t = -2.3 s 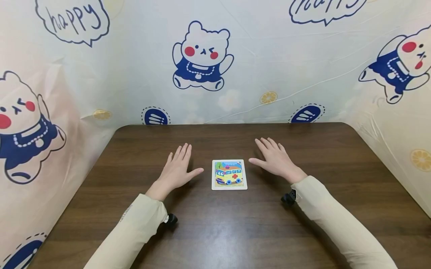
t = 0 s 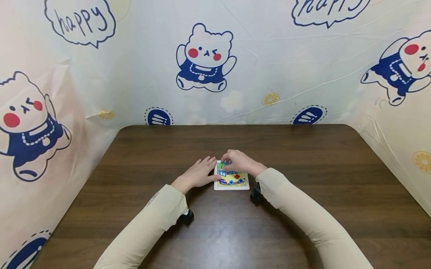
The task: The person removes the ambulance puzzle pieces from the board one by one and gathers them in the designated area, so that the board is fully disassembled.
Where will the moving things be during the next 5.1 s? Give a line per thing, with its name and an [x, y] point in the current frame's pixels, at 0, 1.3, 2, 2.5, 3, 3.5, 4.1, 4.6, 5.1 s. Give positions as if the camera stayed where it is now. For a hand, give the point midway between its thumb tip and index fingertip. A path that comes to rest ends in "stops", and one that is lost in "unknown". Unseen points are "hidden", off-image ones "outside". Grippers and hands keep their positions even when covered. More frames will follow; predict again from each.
green corner puzzle piece: [222, 166] [221, 165] [221, 165] [221, 165] [222, 165] [223, 166] [224, 165] [235, 161] [247, 160]
right hand: [216, 167] [216, 164] [217, 164] [217, 163] [218, 164] [220, 166] [221, 163] [231, 159] [244, 157]

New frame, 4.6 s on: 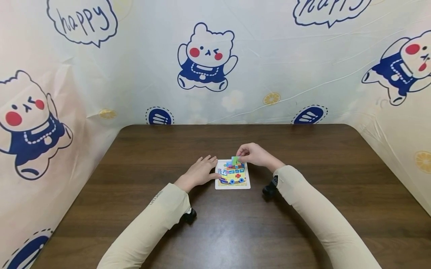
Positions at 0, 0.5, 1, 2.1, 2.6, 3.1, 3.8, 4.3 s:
green corner puzzle piece: [236, 161] [248, 160] [256, 160] [258, 162] stops
right hand: [231, 159] [245, 157] [252, 157] [254, 160] [254, 161] [254, 160] [242, 155] [230, 157]

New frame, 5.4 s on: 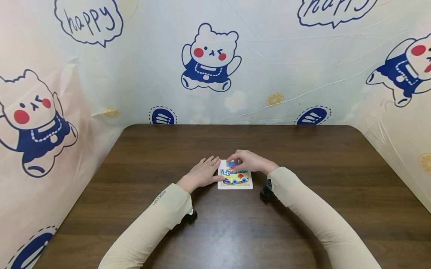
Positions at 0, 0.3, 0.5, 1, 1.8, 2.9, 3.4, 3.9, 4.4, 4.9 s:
blue edge puzzle piece with red siren: [232, 164] [233, 165] [233, 164] [233, 164] [234, 164] [234, 163] [238, 161] [245, 159] [256, 158] [269, 157]
right hand: [223, 168] [222, 169] [222, 169] [223, 169] [227, 165] [231, 163] [235, 159] [242, 157] [254, 154] [267, 154]

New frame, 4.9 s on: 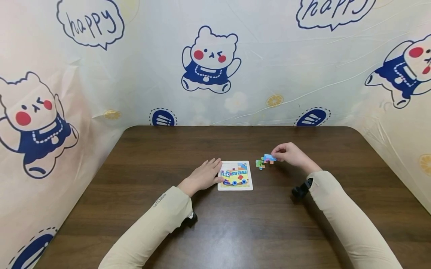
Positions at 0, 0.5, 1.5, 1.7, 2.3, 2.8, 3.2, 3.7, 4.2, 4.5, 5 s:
blue edge puzzle piece with red siren: [269, 158] [276, 162] stops
right hand: [267, 156] [273, 158] [273, 160] [273, 160] [273, 157] [268, 153] [261, 152] [252, 154] [243, 159] [239, 164] [235, 171]

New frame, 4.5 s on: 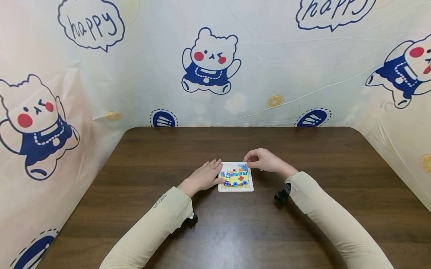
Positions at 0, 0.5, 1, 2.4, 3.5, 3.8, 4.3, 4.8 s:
blue and orange corner puzzle piece: [243, 167] [243, 167] [243, 168] [243, 166] [244, 167] [245, 166] [247, 164] [254, 162]
right hand: [239, 165] [236, 171] [234, 173] [233, 168] [239, 163] [240, 163] [244, 161] [252, 158]

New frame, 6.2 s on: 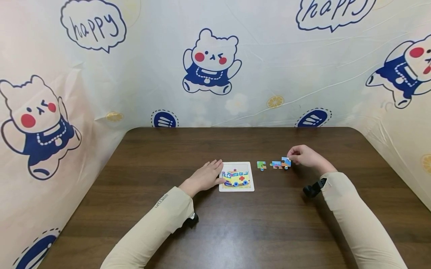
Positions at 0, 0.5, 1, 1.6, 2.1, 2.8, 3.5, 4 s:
right hand: [283, 158] [288, 161] [289, 161] [289, 161] [288, 161] [286, 156] [269, 152] [255, 156]

